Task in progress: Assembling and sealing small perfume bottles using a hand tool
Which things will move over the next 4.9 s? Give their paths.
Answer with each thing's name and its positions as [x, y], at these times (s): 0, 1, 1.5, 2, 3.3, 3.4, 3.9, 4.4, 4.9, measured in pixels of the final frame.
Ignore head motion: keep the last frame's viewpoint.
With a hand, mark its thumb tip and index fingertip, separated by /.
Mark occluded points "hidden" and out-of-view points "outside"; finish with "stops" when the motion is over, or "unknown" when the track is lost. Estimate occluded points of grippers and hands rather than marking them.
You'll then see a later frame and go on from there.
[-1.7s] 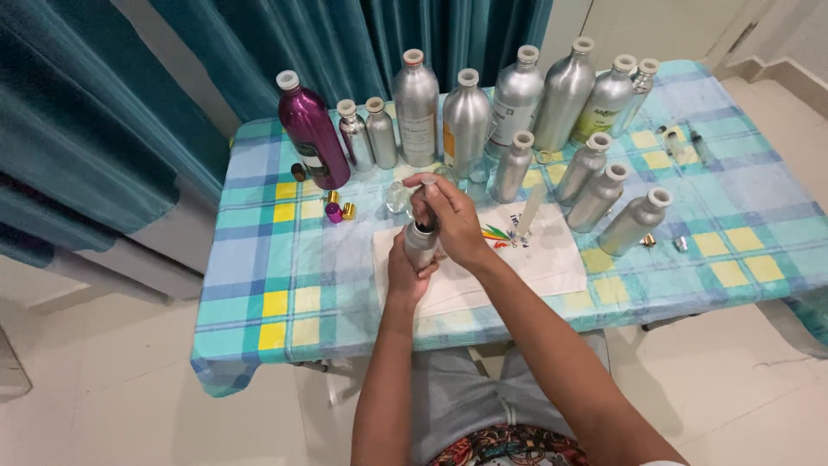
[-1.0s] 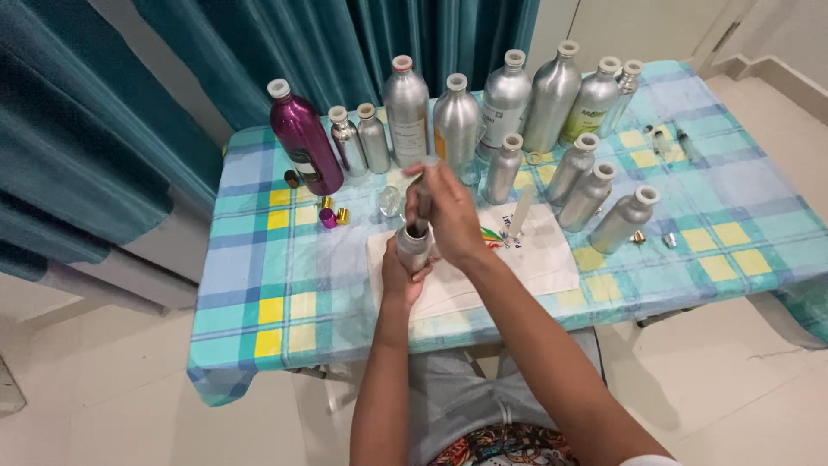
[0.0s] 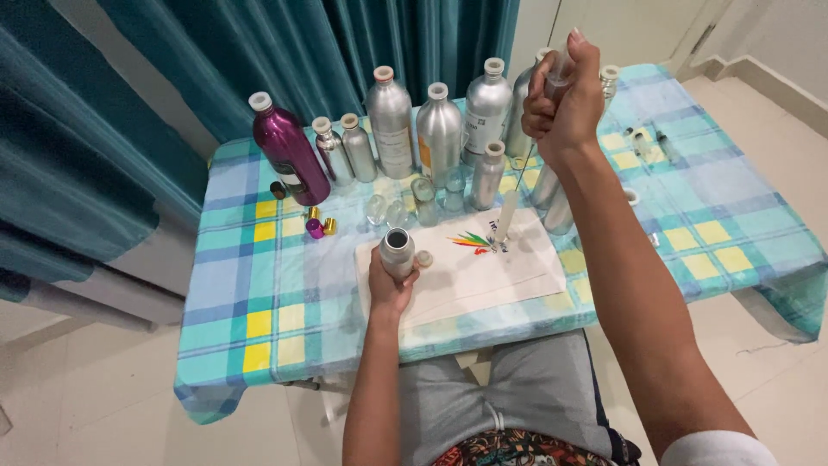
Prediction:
clear plastic syringe: [556, 80] [543, 92] [467, 131] [429, 302] hidden hidden hidden hidden hidden
translucent plastic stopper: [424, 259] [424, 259] [424, 259] [424, 259] [443, 223] [430, 222] [400, 247] [406, 243] [410, 245]
left hand: [388, 245]/[399, 246] [388, 241]/[398, 242] [386, 240]/[395, 244] [371, 246]/[392, 248] [383, 242]/[400, 248] [383, 240]/[401, 247] [384, 243]/[399, 246] [386, 243]/[398, 250] [391, 242]/[403, 252]
right hand: [572, 39]/[543, 92] [558, 63]/[523, 105] [469, 112]/[456, 142] [422, 298]/[420, 292] [436, 232]/[446, 205] [428, 236]/[445, 199] [392, 253]/[381, 242] [393, 253]/[399, 232] [396, 258]/[410, 241]

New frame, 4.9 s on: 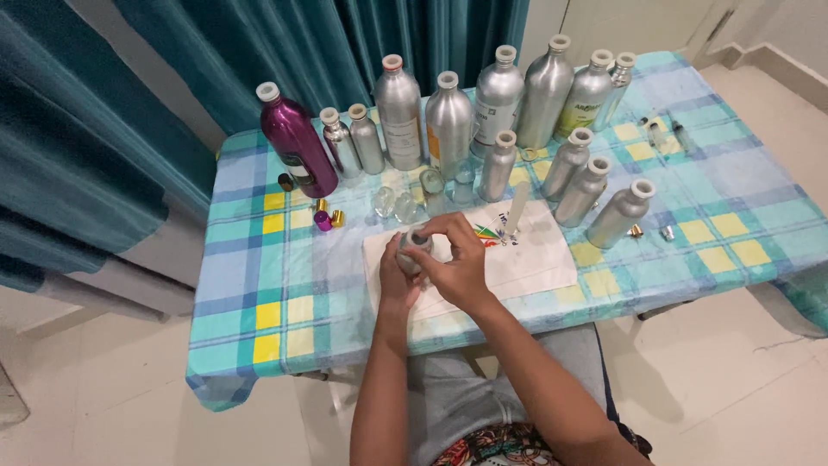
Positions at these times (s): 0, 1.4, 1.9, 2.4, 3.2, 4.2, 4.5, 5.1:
translucent plastic stopper: [419, 237] [419, 240] [418, 242] [423, 243] [422, 243] [424, 248] [414, 254] [400, 257]
right hand: [405, 250]/[419, 233] [413, 251]/[420, 226] [412, 258]/[417, 228] [410, 258]/[418, 230] [417, 258]/[422, 226] [416, 263]/[432, 235] [410, 269]/[423, 246] [407, 269]/[403, 233]

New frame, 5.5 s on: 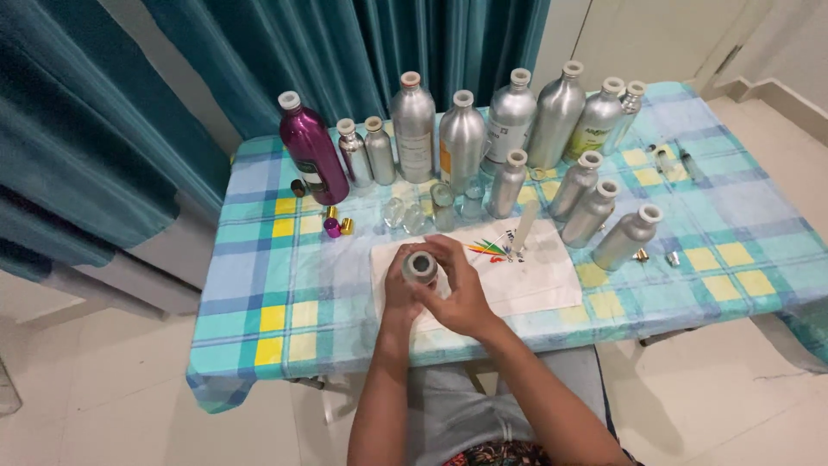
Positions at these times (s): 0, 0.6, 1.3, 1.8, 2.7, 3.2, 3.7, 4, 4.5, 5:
small aluminium bottle: [419, 269] [418, 272] [433, 245] [561, 91] [540, 185] [544, 174] stops
translucent plastic stopper: [422, 264] [424, 265] [448, 222] [582, 54] [559, 126] [552, 151] stops
clear glass bottle with funnel: [444, 206] [444, 206] [444, 206] [444, 206] [444, 206] [444, 206] [454, 200] [442, 194] [438, 230] [449, 241]
left hand: [400, 249]/[420, 253] [406, 248]/[417, 255] [396, 246]/[414, 247] [407, 251]/[415, 249] [408, 248]/[417, 247] [428, 224]/[427, 207] [468, 211]/[440, 192] [452, 196]/[436, 190] [430, 223]/[433, 211] [402, 239]/[445, 214]
right hand: [410, 286]/[430, 240] [419, 279]/[419, 250] [431, 230]/[448, 217] [553, 57]/[590, 54] [555, 165]/[549, 138] [529, 244]/[586, 214] [511, 259]/[551, 223] [515, 260]/[546, 225] [514, 261]/[545, 225] [570, 219]/[578, 205]

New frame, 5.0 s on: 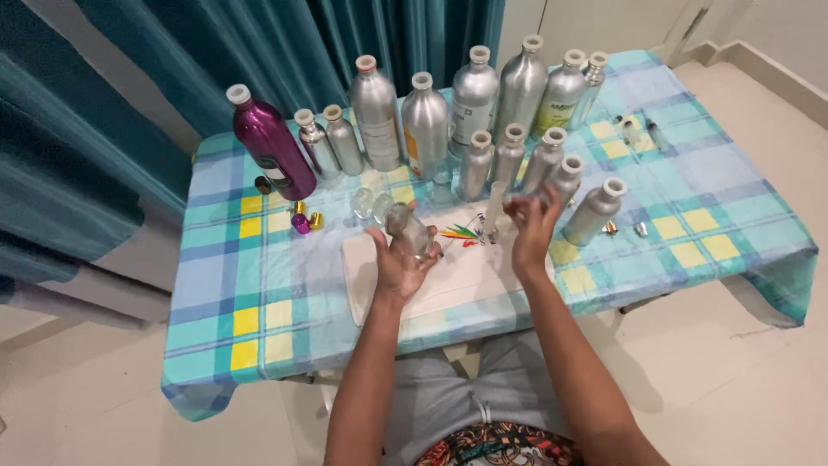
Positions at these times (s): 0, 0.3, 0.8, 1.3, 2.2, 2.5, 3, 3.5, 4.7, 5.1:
clear glass bottle with funnel: [409, 233] [420, 228] [402, 219] [435, 224] [430, 234] stops
clear measuring cylinder: [493, 211] [493, 211] [492, 208] [486, 206] [455, 213] [459, 206] [467, 201] [470, 198] stops
left hand: [369, 232]/[413, 202] [392, 213]/[422, 202] [381, 208]/[414, 211] [421, 215]/[432, 214] [415, 219]/[426, 225] [415, 218]/[427, 228] [419, 218]/[425, 228] [421, 218]/[427, 230] [422, 218]/[429, 226] [417, 217]/[430, 224]
right hand: [538, 198]/[545, 182] [518, 157]/[485, 171] [502, 153]/[473, 199] [486, 153]/[479, 208] [441, 192]/[448, 213] [438, 194]/[453, 212] [438, 193]/[458, 206] stops

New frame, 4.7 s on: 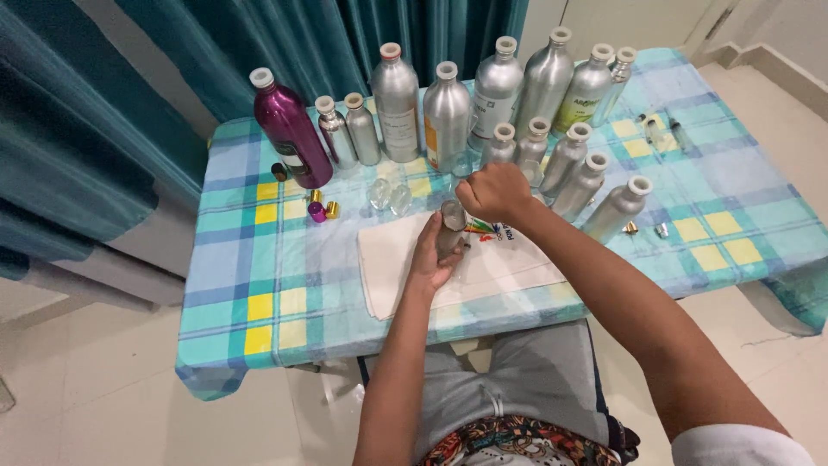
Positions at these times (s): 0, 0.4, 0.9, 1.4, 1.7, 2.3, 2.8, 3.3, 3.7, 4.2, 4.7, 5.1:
left hand: [441, 211]/[447, 219] [435, 210]/[448, 218] [432, 207]/[450, 217] [433, 209]/[447, 218] [434, 210]/[449, 218] [439, 213]/[449, 220] [442, 213]/[450, 221] [442, 213]/[450, 221] [440, 212]/[451, 221] [438, 211]/[453, 219] [435, 211]/[452, 217] [452, 231]/[437, 216]
right hand: [458, 186]/[481, 197] [458, 188]/[480, 196] [458, 187]/[481, 196] [459, 190]/[481, 198] [458, 189]/[480, 197] [460, 189]/[481, 196] [460, 189]/[483, 197] [460, 188]/[482, 193] [461, 191]/[482, 194] [457, 190]/[483, 195] [459, 193]/[482, 195] [495, 185]/[486, 202]

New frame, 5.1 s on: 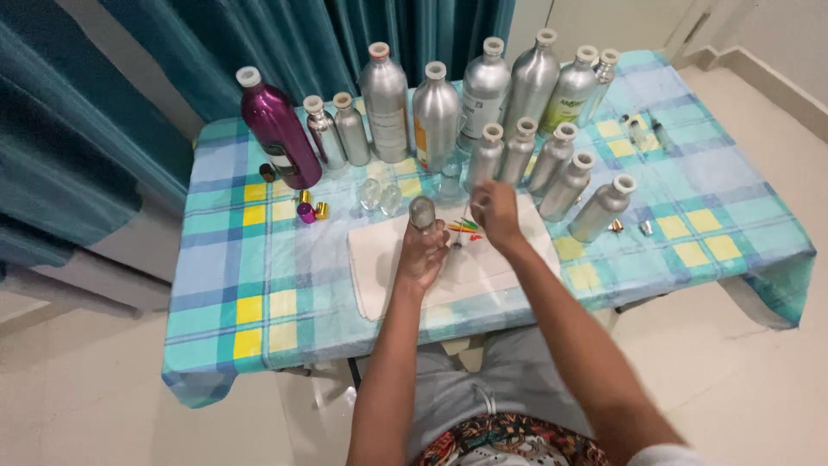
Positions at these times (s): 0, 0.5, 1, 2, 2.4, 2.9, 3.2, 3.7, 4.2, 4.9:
clear glass bottle with funnel: [424, 227] [422, 208] [425, 185] stops
clear measuring cylinder: [480, 207] [497, 219] [495, 220] [492, 220] stops
small aluminium bottle with white stopper: [602, 210] [602, 210] [602, 210] [602, 210] [602, 210] [600, 213] [558, 230] [401, 237] [401, 249] [412, 236]
left hand: [442, 233]/[427, 218] [433, 206]/[423, 212] [442, 192]/[420, 171] [413, 224]/[405, 209] [410, 228]/[406, 215] [406, 230]/[405, 216] [407, 230]/[414, 215] [404, 226]/[422, 222] [404, 222]/[422, 221] [403, 210]/[427, 214]
right hand: [484, 187]/[476, 204] [502, 190]/[487, 224] [499, 190]/[484, 223] [484, 201]/[478, 222] [549, 202]/[570, 194] [603, 189]/[635, 189] [554, 195]/[591, 191] [377, 224]/[407, 206] [392, 247]/[391, 223] [412, 221]/[402, 203]

